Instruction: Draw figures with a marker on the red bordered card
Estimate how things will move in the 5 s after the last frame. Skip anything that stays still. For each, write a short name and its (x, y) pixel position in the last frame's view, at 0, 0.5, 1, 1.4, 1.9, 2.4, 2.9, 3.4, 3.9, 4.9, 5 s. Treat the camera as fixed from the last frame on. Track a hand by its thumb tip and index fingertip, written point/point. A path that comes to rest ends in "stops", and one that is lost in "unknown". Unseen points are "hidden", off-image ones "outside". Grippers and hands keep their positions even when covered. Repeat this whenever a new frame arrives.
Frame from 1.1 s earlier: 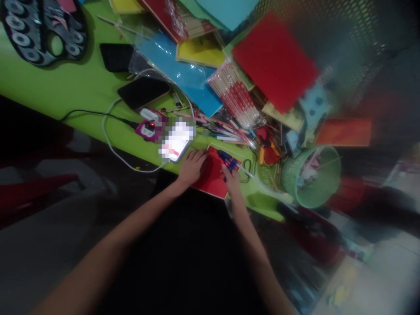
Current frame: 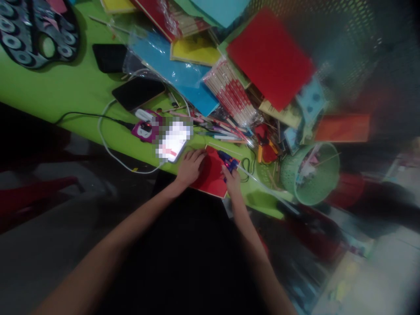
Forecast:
left hand: (200, 162)/(207, 154) (201, 162)/(206, 154) (201, 162)/(207, 154) (200, 162)/(205, 155) (196, 170)/(201, 159) stops

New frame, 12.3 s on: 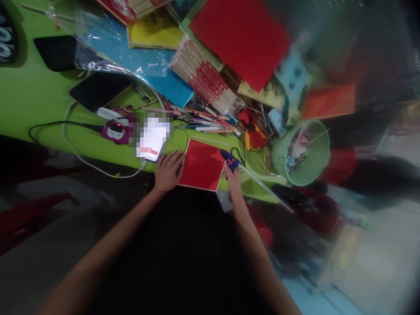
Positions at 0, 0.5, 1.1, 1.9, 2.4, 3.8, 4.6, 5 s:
blue hot glue gun: (230, 160) (231, 160) (232, 160) (237, 164) (238, 163) (237, 162) (237, 162) (232, 160)
right hand: (225, 163)/(225, 171) (225, 164)/(225, 172) (226, 164)/(226, 172) (231, 167)/(229, 173) (233, 167)/(231, 172) (230, 166)/(229, 172) (231, 165)/(229, 171) (227, 164)/(226, 171)

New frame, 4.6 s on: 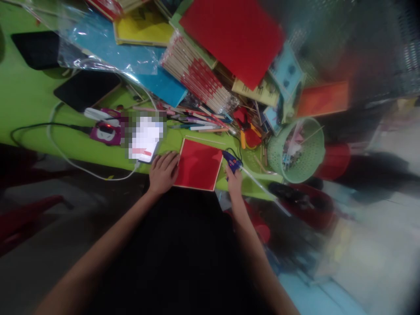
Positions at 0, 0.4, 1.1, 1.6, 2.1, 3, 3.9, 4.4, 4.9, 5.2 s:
blue hot glue gun: (233, 161) (228, 160) (231, 161) (235, 163) (230, 160) (225, 159) (248, 165) (255, 172) (255, 168) (255, 166)
left hand: (176, 168)/(181, 155) (177, 167)/(181, 155) (176, 168)/(181, 155) (177, 167)/(181, 155) (176, 168)/(181, 155) (177, 167)/(181, 155) (176, 167)/(180, 154) (178, 167)/(181, 154) (189, 147)/(193, 138) (198, 135)/(202, 139)
right hand: (227, 164)/(225, 171) (223, 163)/(222, 170) (225, 164)/(224, 171) (229, 165)/(228, 171) (224, 164)/(223, 171) (220, 162)/(220, 170) (246, 168)/(240, 169) (257, 170)/(250, 175) unknown

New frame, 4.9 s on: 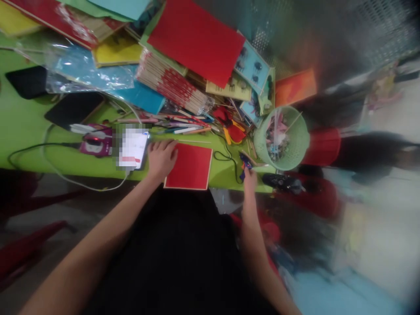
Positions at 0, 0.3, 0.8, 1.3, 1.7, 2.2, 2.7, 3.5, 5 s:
left hand: (175, 150)/(178, 141) (183, 138)/(188, 142) (196, 140)/(193, 136) (177, 139)/(179, 139) (172, 153)/(173, 149) (172, 153)/(173, 149) (172, 153)/(175, 147) stops

